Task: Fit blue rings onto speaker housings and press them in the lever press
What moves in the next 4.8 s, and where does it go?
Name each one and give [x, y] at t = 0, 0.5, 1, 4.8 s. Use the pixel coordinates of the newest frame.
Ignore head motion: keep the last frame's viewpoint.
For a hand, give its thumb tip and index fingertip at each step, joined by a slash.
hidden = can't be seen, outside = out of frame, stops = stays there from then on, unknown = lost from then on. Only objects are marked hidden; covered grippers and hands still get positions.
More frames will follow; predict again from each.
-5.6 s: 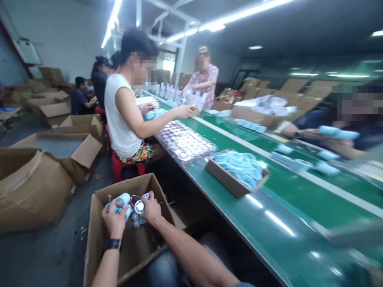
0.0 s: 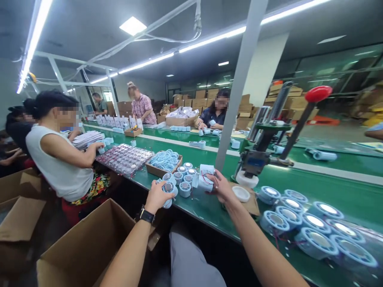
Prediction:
open cardboard box: [89, 247] [89, 247] [89, 247] outside
bunch of blue speaker housings: [167, 190] [176, 185] [178, 186] hidden
bunch of blue speaker housings: [206, 178] [209, 182] [215, 189] hidden
left hand: [172, 195]/[167, 184] [184, 194]/[176, 184] [186, 190]/[179, 180] unknown
right hand: [205, 175]/[205, 169] [210, 180]/[213, 171] [215, 189]/[215, 180] unknown

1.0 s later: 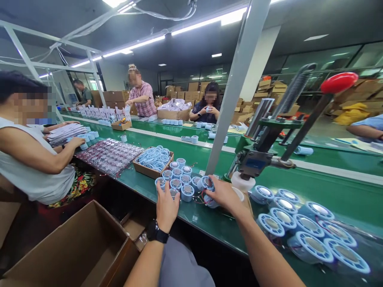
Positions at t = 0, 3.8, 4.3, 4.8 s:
open cardboard box: [75, 251] outside outside outside

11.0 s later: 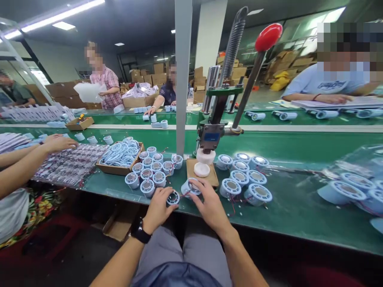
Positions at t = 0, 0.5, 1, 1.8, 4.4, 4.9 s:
blue plastic ring: [173, 197] [178, 197] [178, 193] [189, 191] [203, 159] [203, 162]
blue speaker housing: [191, 188] [214, 202] [215, 202] [189, 199] [203, 164] [202, 166]
press lever with red knob: [252, 78] [252, 78] [252, 78] [252, 78] [251, 82] [286, 125]
left hand: [174, 204]/[176, 191] [180, 201]/[180, 183] [182, 197]/[182, 185] [187, 201]/[192, 181] [209, 165]/[204, 155] [208, 173]/[199, 152]
right hand: [192, 192]/[188, 181] [213, 208]/[207, 200] [210, 205]/[216, 190] [189, 200]/[194, 185] [270, 17]/[253, 34] [286, 68]/[261, 62]

